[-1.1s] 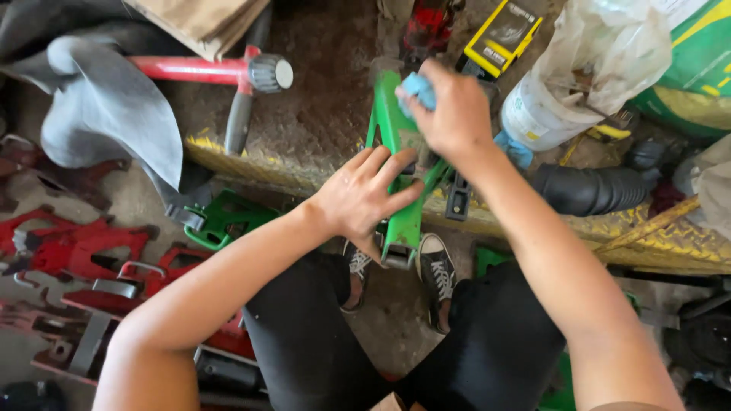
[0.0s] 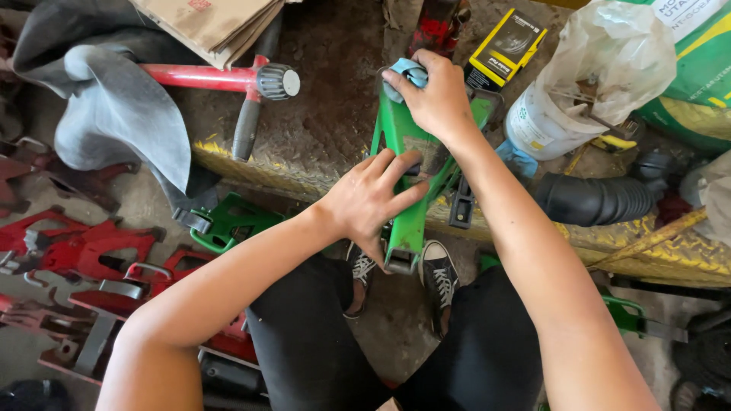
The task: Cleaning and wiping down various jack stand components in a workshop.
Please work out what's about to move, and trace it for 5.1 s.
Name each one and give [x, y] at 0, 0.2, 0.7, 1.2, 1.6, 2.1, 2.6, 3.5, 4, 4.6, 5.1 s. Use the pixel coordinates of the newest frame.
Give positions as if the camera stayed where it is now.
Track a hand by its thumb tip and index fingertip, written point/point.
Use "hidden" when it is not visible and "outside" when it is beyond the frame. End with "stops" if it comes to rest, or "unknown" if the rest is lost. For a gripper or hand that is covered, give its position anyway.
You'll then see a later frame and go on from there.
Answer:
green jack stand: [413, 160] [417, 159] [416, 161] [407, 161] [420, 148] [410, 165] [432, 166] [438, 153] [448, 126] [443, 141] [443, 148]
small blue cleaning rag: [405, 76] [412, 71] [396, 86] [403, 90] [475, 64] [474, 90] [505, 102] [508, 92] [532, 79] [482, 113] [457, 159]
left hand: [379, 264]/[427, 182] [378, 264]/[425, 186] [379, 266]/[425, 190] [362, 265]/[414, 202] [425, 242]/[441, 235] [396, 268]/[447, 244] [408, 270]/[477, 228] [461, 249]/[498, 240] [418, 212]/[442, 144] [419, 232]/[448, 173] [415, 245]/[463, 176]
right hand: [385, 75]/[410, 71] [393, 65]/[416, 59] [379, 81]/[402, 73] [396, 81]/[418, 83] [464, 54]/[473, 56] [476, 74]/[470, 75] [511, 90]/[505, 95] [513, 78]/[505, 82] [531, 68]/[534, 75] [465, 118]/[476, 104] [449, 179]/[446, 157]

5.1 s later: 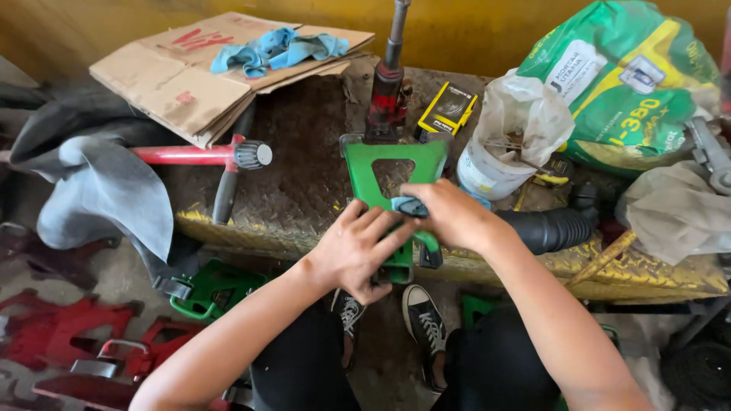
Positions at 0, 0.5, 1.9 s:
small blue cleaning rag: [409, 207] [417, 160] [423, 128]
left hand: [383, 286]/[414, 220] [380, 297]/[415, 239] [384, 312]/[431, 254]
right hand: [405, 224]/[400, 206] [409, 169]/[418, 148] [418, 125]/[417, 131]

